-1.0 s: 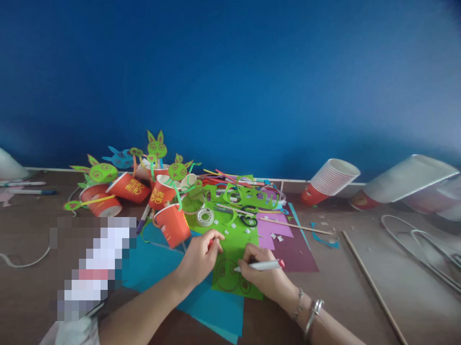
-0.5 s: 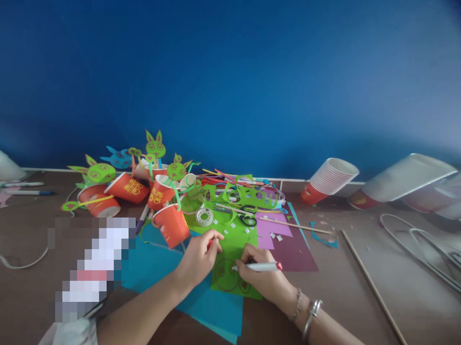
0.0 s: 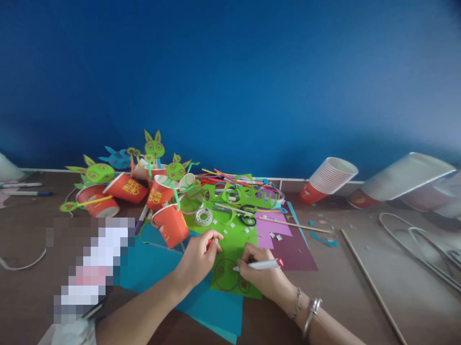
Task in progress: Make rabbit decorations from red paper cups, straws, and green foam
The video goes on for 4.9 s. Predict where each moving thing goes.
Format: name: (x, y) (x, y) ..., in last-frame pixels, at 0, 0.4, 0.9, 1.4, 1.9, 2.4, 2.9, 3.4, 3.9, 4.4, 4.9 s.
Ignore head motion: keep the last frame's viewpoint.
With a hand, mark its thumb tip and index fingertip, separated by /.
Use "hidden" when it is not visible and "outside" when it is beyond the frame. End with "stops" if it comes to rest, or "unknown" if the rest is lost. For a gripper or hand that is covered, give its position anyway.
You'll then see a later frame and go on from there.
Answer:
white marker with red end: (259, 265) (259, 266) (259, 265) (259, 265) (259, 264) (261, 254) (259, 277) (256, 279) (257, 279) (262, 276) (257, 278)
right hand: (239, 262)/(246, 269) (239, 261)/(247, 268) (239, 263)/(247, 269) (238, 263)/(246, 269) (237, 262)/(246, 270) (239, 249)/(247, 258) (237, 273)/(245, 279) (237, 274)/(244, 279) (237, 274)/(243, 279) (239, 269)/(247, 277) (238, 274)/(245, 280)

